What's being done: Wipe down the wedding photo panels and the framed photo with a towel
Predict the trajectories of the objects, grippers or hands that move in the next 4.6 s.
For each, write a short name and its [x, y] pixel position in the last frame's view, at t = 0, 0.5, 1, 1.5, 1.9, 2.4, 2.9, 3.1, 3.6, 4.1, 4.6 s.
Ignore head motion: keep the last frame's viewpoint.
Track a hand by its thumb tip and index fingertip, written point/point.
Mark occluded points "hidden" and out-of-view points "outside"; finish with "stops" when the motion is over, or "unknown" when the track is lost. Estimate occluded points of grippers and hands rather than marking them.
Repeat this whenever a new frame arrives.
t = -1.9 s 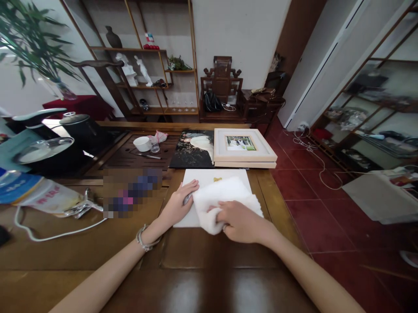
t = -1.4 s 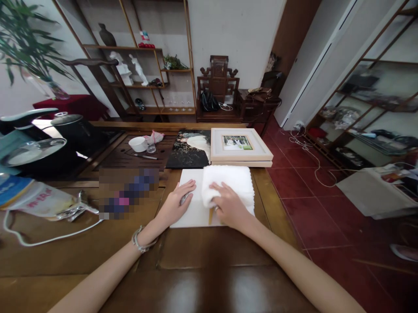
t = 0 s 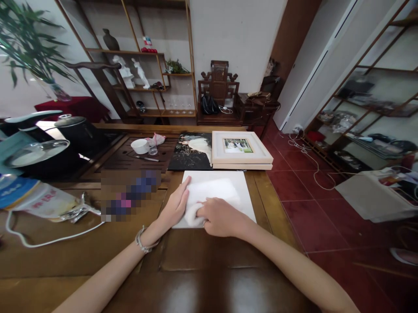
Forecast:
white towel: [211, 197] [203, 178] [238, 179] [241, 203] [239, 194] [227, 185] [221, 204] [222, 184] [218, 207] [207, 179] [245, 188]
left hand: [188, 191]/[190, 178] [193, 194]/[197, 190] [192, 195]/[197, 187] [192, 195]/[197, 188] [192, 195]/[198, 188] [191, 194]/[197, 189] [191, 194]/[197, 188] [191, 193]/[197, 188] [193, 196]/[199, 188] [193, 196]/[199, 192] [194, 196]/[200, 192]
right hand: [207, 217]/[203, 221] [197, 183]/[191, 185] [237, 191]/[231, 195] [247, 224]/[233, 225] [243, 216]/[232, 220] [215, 199]/[208, 196] [211, 238]/[206, 234] [209, 203]/[204, 198] [213, 227]/[211, 234] [200, 181]/[193, 184] [245, 204]/[242, 210]

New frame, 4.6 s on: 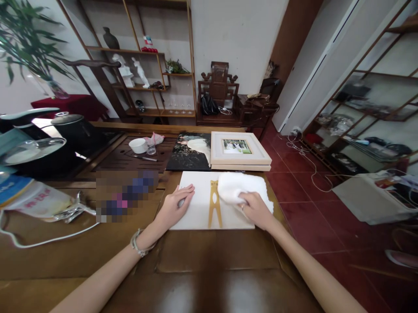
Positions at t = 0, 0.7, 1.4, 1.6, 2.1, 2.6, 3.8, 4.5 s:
white towel: [243, 189] [232, 186] [223, 194] [221, 210] [222, 199] [229, 193] [237, 182] [222, 196]
left hand: [192, 197]/[198, 192] [192, 197]/[198, 194] [192, 197]/[198, 194] [191, 197]/[198, 193] [191, 197]/[198, 196] [190, 196]/[196, 193] [175, 184]/[179, 180] [153, 190]/[163, 178]
right hand: [243, 205]/[240, 211] [229, 204]/[222, 207] [220, 215]/[213, 218] [223, 232]/[216, 237] [217, 228]/[209, 225] [226, 214]/[216, 212] [231, 195]/[225, 193] [211, 226]/[210, 232]

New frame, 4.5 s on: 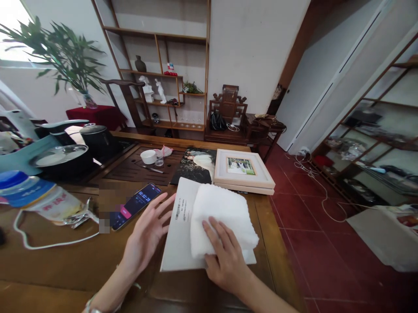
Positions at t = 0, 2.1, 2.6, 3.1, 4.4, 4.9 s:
white towel: [222, 217] [242, 229] stops
white wedding portrait panel: [206, 228] hidden hidden [166, 227] [179, 188] [190, 177]
dark wedding photo panel: [195, 166] [195, 166] [195, 166] [194, 165] [191, 166] [187, 171]
right hand: [208, 252]/[206, 257] [199, 188]/[197, 182] [195, 186]/[192, 172] [193, 182]/[193, 171] [192, 180]/[185, 174] [187, 189]/[179, 181]

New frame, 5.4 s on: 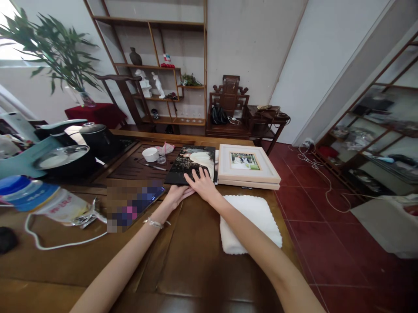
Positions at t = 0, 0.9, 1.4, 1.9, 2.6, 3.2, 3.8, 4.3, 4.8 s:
white towel: [250, 223] [245, 225] [264, 224] [300, 231] [237, 219] [232, 202] [222, 214] [177, 219] [182, 200]
dark wedding photo panel: [192, 165] [185, 167] hidden hidden [208, 236] [209, 224] [223, 236] [223, 236] [221, 230]
left hand: [190, 185]/[190, 179] [170, 184]/[169, 180] unknown
right hand: [193, 182]/[186, 174] [251, 240]/[243, 218] [280, 249]/[271, 235] [321, 233]/[318, 218] [251, 207]/[255, 199] [230, 223]/[226, 227] [228, 244]/[230, 257] [220, 250]/[216, 251] [239, 211]/[237, 201]

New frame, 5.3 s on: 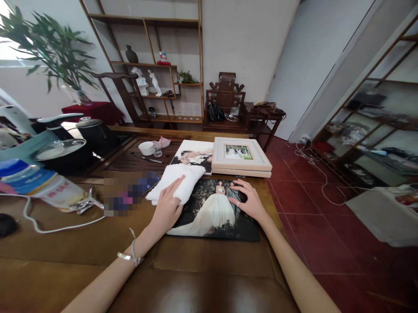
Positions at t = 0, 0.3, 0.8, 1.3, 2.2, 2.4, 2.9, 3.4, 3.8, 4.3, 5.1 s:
white towel: [176, 183] [176, 184] [176, 184] [171, 217] [174, 219] [177, 199] [177, 194] [181, 193] [174, 232] [185, 187] [186, 192]
left hand: [178, 202]/[189, 191] [179, 201]/[188, 195] [178, 201]/[180, 208] [174, 243]/[175, 253] [178, 247]/[178, 256] [182, 219]/[184, 227] [178, 215]/[181, 223] [188, 212]/[189, 217] [186, 259]/[188, 264] [196, 202]/[198, 201] [197, 209]/[202, 207]

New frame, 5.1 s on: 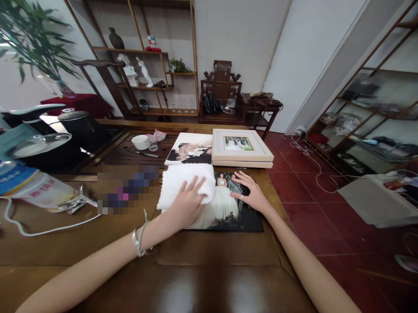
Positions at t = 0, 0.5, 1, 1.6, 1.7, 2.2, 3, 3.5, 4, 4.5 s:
white towel: [187, 185] [186, 180] [192, 216] [186, 186] [184, 204] [196, 185] [210, 206] [208, 188] [210, 193] [206, 228]
left hand: [199, 202]/[204, 200] [197, 195]/[202, 193] [206, 246]/[212, 238] [197, 204]/[202, 201] [197, 226]/[204, 219] [207, 203]/[211, 203] [224, 233]/[223, 230] [223, 209]/[225, 206] [224, 215]/[226, 212] [231, 253]/[231, 237]

